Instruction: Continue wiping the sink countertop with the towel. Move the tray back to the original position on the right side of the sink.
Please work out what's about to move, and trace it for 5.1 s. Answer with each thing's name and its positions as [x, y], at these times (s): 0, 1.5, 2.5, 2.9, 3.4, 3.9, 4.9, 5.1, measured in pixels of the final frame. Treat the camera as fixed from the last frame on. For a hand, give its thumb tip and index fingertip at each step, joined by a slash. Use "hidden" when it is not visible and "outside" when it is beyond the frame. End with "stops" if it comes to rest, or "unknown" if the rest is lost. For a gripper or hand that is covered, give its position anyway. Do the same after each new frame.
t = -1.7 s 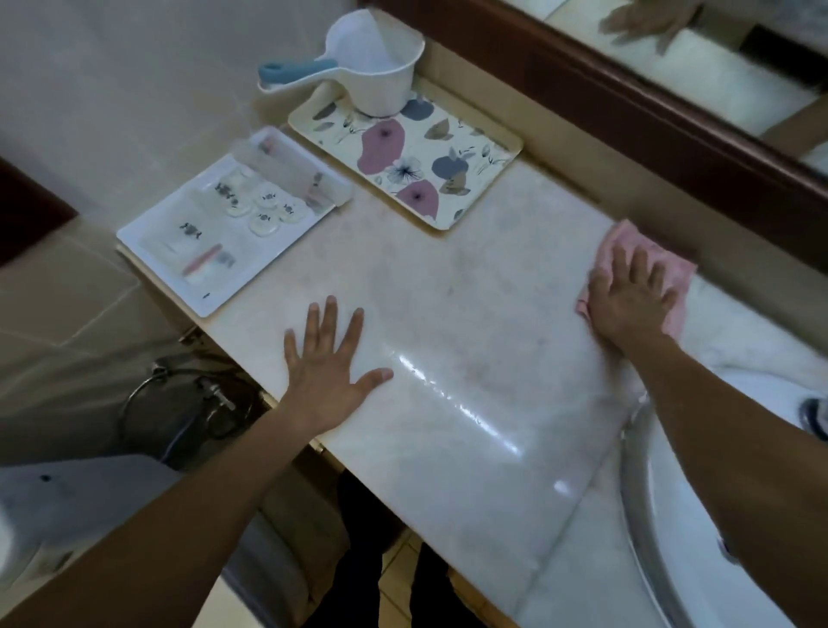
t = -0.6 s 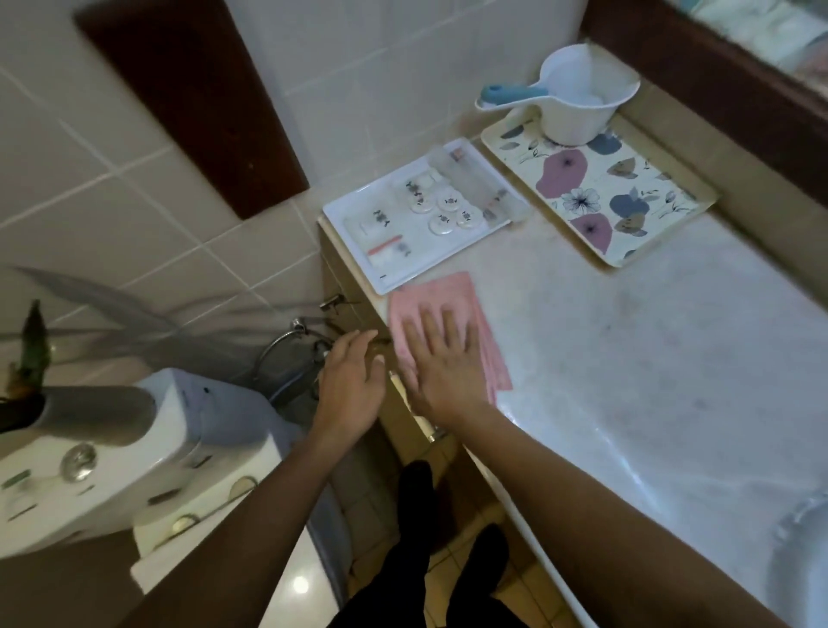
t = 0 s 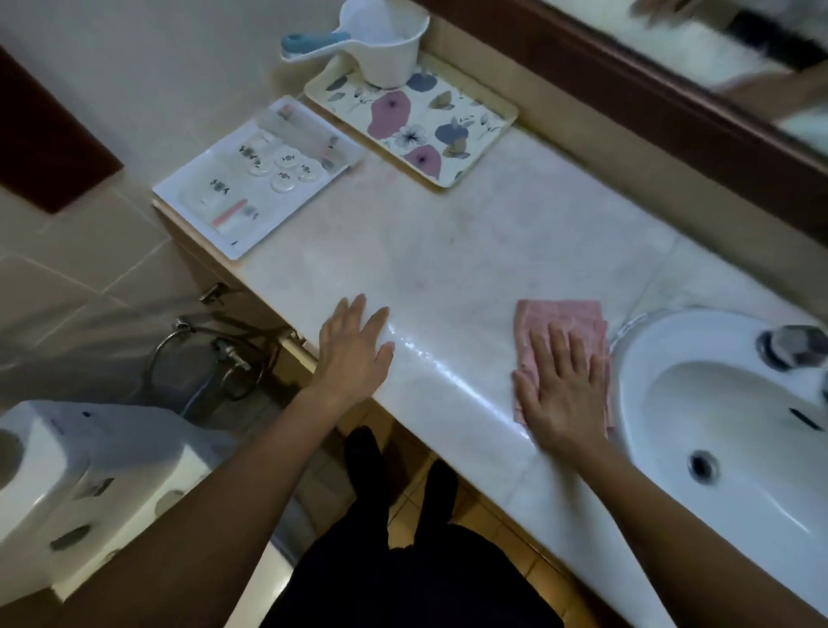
pink towel: [563, 352] [579, 477] [455, 363] [416, 280] [411, 294] stops
white tray with toiletries: [255, 177] [255, 177] [255, 177] [255, 177] [255, 177] [265, 187] [703, 352] outside
left hand: [390, 339]/[380, 302] [466, 361]/[471, 312] [419, 318]/[420, 306] [248, 274]/[250, 263] [191, 242]/[193, 237] [206, 251]/[202, 235] [536, 293]/[574, 279] [650, 389]/[693, 379]
right hand: [521, 373]/[538, 333] [515, 520]/[545, 470] [395, 377]/[413, 337] [370, 286]/[381, 268] [363, 127]/[362, 137] [364, 151]/[361, 150] [798, 515]/[796, 499] outside

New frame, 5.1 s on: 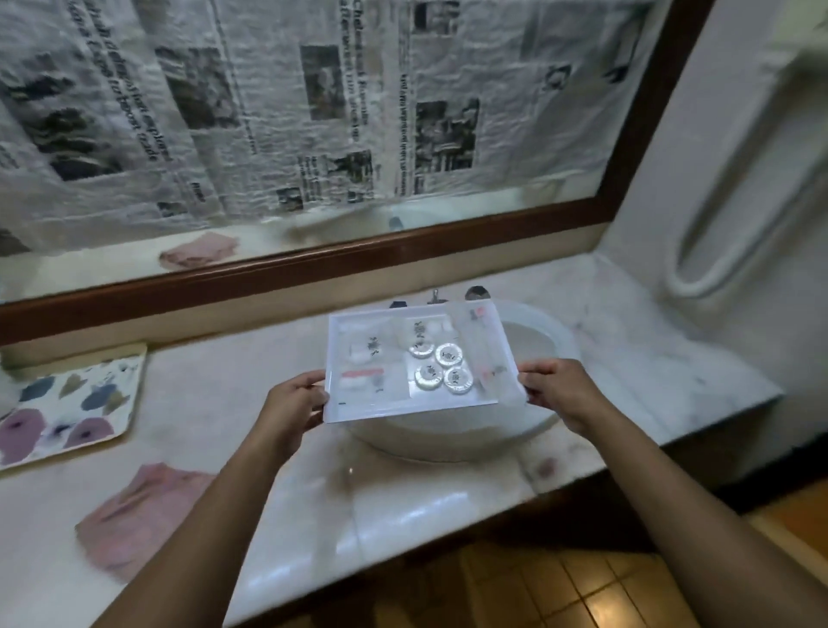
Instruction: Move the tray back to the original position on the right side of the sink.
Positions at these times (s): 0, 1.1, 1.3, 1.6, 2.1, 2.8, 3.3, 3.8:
white tray with toiletries: [420, 359] [614, 287] [600, 280] [590, 274] [585, 275] [588, 267] [597, 257] [597, 259]
left hand: [323, 405]/[336, 380] [524, 305]/[529, 290] [515, 290]/[523, 281] [527, 275]/[534, 273] [532, 292]/[529, 292] [544, 301]/[538, 299] [553, 283]/[558, 286] [540, 310]/[545, 303]
right hand: [521, 383]/[512, 379] [711, 337]/[697, 313] [686, 328]/[671, 307] [654, 316]/[645, 308] [647, 299]/[638, 297] [619, 293]/[616, 286] [618, 293]/[628, 280] [609, 301]/[604, 290]

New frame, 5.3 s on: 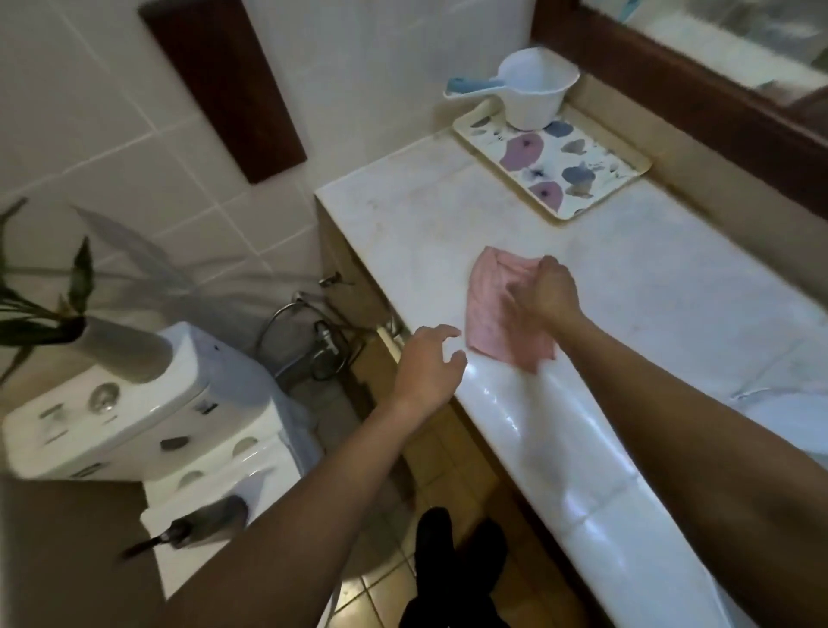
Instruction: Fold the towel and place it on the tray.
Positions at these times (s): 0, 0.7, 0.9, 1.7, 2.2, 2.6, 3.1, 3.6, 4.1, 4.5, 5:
pink towel: [507, 308] [639, 290] [641, 251] [713, 100] [667, 135] [671, 128] [769, 58] [682, 165] [650, 219] [579, 228] [552, 217]
left hand: [460, 351]/[458, 331] [613, 264]/[623, 237] [689, 185]/[682, 179] outside outside [631, 14]/outside outside [589, 61]/[615, 124] [588, 163]/[606, 126] [523, 170]/[551, 158] [498, 157]/[530, 174]
right hand: [512, 286]/[534, 278] [658, 210]/[642, 208] [756, 189]/[776, 155] [787, 98]/[788, 97] outside outside outside [777, 119]/[746, 136] [712, 192]/[764, 195] [658, 210]/[669, 214] [630, 230]/[624, 203]

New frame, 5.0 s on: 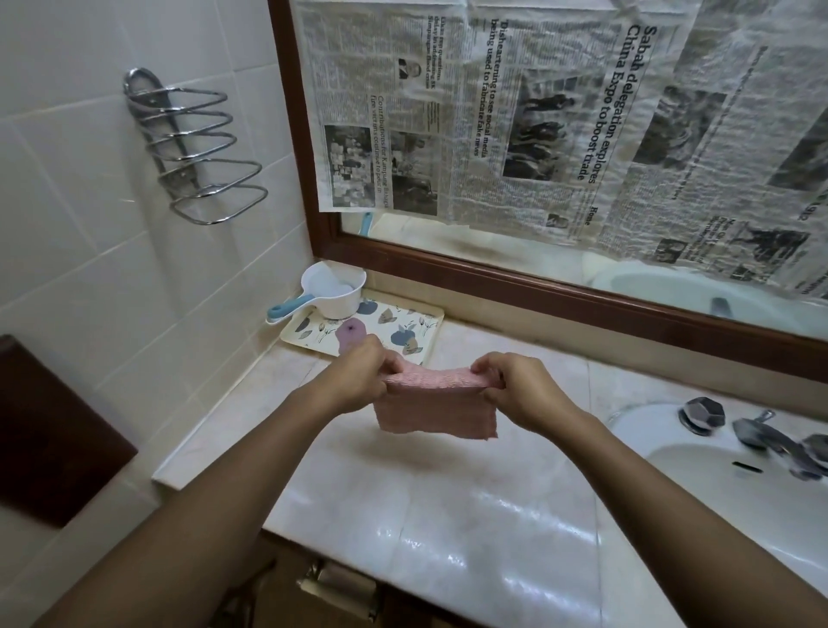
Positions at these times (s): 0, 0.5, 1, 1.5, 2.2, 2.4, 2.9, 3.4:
pink towel: [436, 403] [416, 378] [400, 316] [401, 313] [401, 345] stops
left hand: [371, 377]/[400, 377] [366, 348]/[366, 348] [370, 302]/[364, 306] [382, 308]/[383, 289] [373, 366]/[383, 356] [381, 347]/[376, 346] [372, 359]/[375, 357] [380, 356]/[380, 352]
right hand: [492, 389]/[475, 371] [465, 363]/[467, 362] [429, 297]/[430, 299] [415, 299]/[407, 296] [430, 363]/[411, 357] [414, 332]/[406, 336] [408, 336]/[413, 333] [409, 338]/[414, 328]

